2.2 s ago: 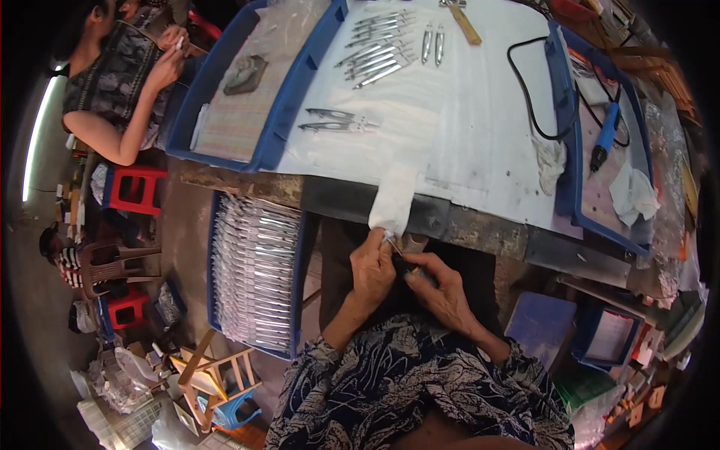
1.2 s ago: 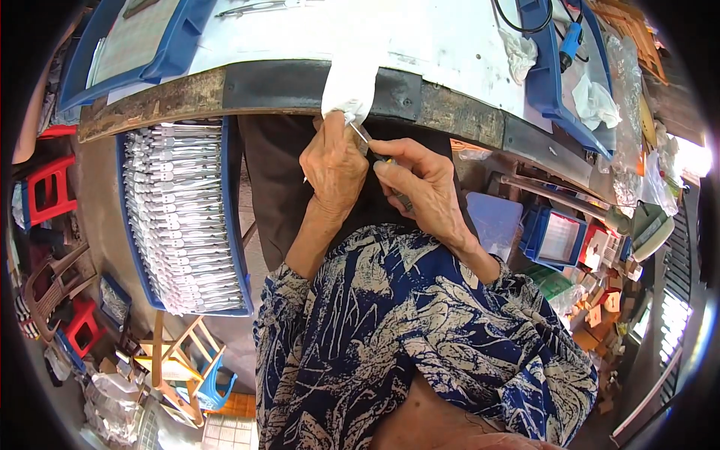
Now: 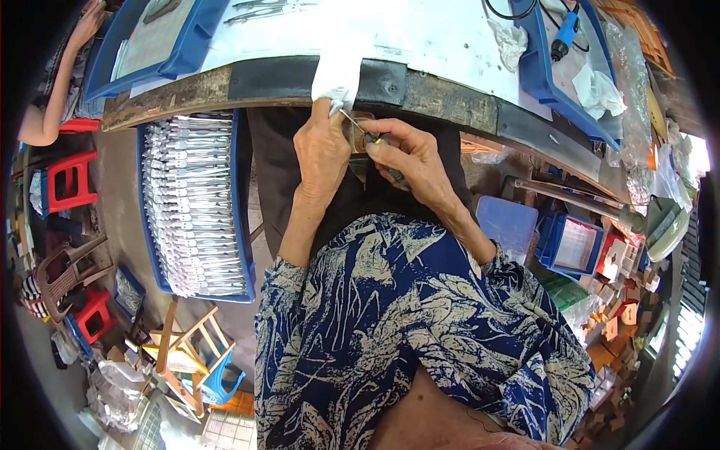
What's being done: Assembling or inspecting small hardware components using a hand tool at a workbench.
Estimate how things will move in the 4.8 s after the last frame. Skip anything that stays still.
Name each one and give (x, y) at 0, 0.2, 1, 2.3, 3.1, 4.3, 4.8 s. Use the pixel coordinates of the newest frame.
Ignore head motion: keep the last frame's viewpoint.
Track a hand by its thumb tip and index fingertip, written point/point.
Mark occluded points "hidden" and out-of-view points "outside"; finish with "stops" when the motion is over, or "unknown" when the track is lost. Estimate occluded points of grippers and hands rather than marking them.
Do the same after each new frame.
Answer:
gray-handled screwdriver: (375, 141) (375, 140) (379, 143) (380, 144) (376, 163) (373, 171) (373, 173)
silver metal nipper: (335, 109) (334, 110) (340, 112) (335, 118) (325, 137) (189, 232) (182, 276)
left hand: (340, 118)/(342, 108) (338, 119)/(342, 110) (343, 116)/(338, 108) (339, 118)/(334, 114) (331, 142)/(323, 132) (186, 223)/(184, 223) (188, 275)/(184, 272)
right hand: (373, 148)/(362, 132) (374, 145)/(364, 127) (374, 157)/(367, 129) (380, 142)/(363, 131) (381, 178)/(371, 159) (378, 181)/(368, 164) (374, 180)/(365, 164)

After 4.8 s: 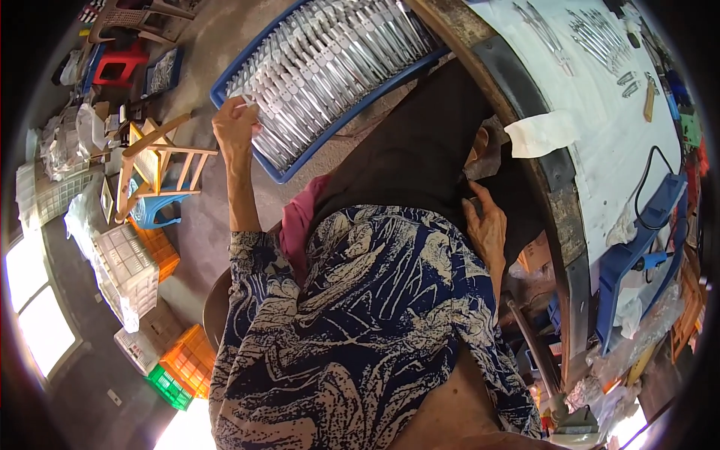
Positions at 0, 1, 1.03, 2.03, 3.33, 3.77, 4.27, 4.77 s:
gray-handled screwdriver: (471, 196) (464, 195) (465, 192) (460, 195) (465, 194) (466, 197) (471, 208) (459, 204)
silver metal nipper: (541, 36) (541, 36) (541, 36) (550, 52) hidden (577, 53) (515, 135) (498, 152)
left hand: (253, 106)/(250, 101) (264, 98)/(256, 84) (271, 90)/(265, 75) (537, 50)/(546, 45) (533, 33)/(543, 32) (562, 53)/(575, 43) (510, 143)/(513, 134) (493, 161)/(497, 152)
right hand: (468, 202)/(472, 185) (466, 205)/(472, 189) (466, 204)/(472, 188) (457, 204)/(464, 186) (461, 205)/(469, 187) (463, 207)/(469, 188) (464, 216)/(464, 193) (452, 210)/(455, 189)

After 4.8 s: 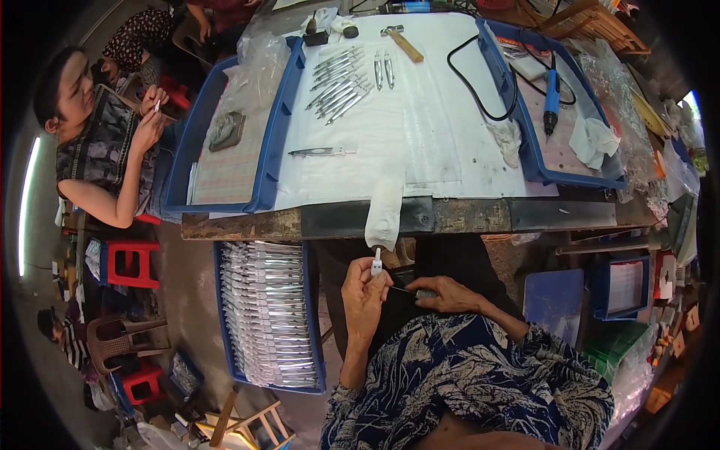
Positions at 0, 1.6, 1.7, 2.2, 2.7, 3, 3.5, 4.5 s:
silver metal nipper: (376, 267) (378, 272) (377, 271) (378, 269) (376, 267) (379, 268) (377, 269) (383, 242)
left hand: (383, 271)/(380, 262) (383, 278)/(380, 270) (381, 278)/(379, 268) (384, 275)/(381, 267) (383, 272)/(381, 264) (386, 274)/(382, 265) (383, 276)/(384, 268) (388, 246)/(394, 244)

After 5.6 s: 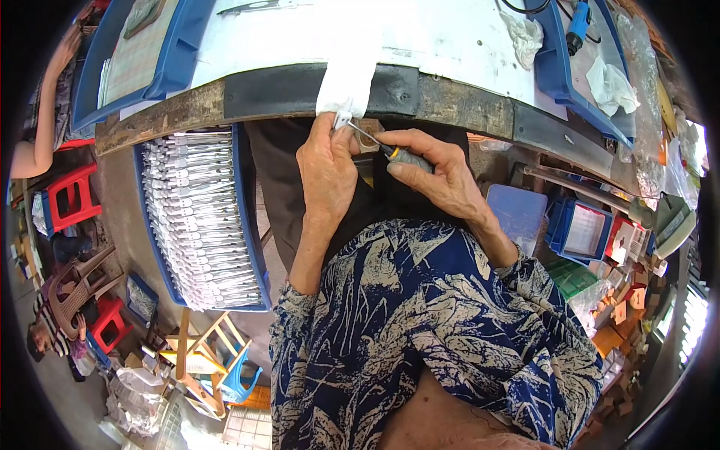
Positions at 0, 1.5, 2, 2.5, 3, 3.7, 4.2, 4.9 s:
gray-handled screwdriver: (396, 154) (399, 154) (392, 146) (394, 151) (395, 156) (386, 153) (382, 143) (389, 149)
left hand: (345, 125)/(352, 124) (350, 125)/(342, 113) (340, 121)/(333, 110) (346, 126)/(339, 117) (344, 120)/(335, 114) (339, 120)/(331, 113) (344, 120)/(334, 109) (352, 124)/(343, 113)
right hand: (395, 171)/(382, 141) (397, 166)/(387, 138) (387, 155)/(379, 131) (389, 160)/(379, 146) (396, 144)/(375, 136) (382, 155)/(370, 141) (395, 162)/(379, 133) (397, 164)/(378, 137)

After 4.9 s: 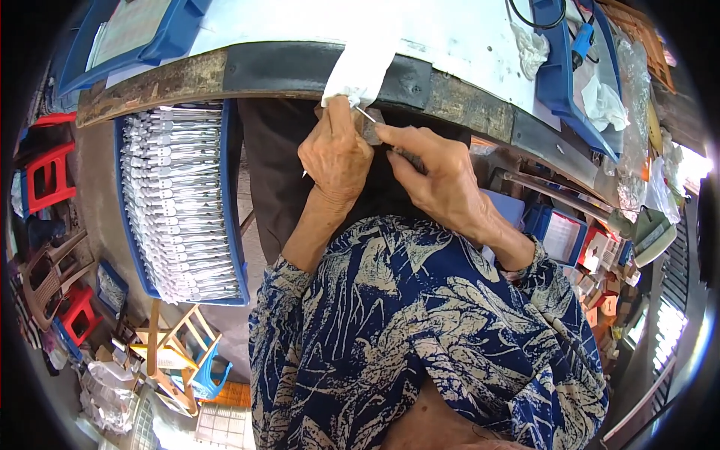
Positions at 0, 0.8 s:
right hand: (400, 156)/(384, 127) (382, 150)/(379, 123)

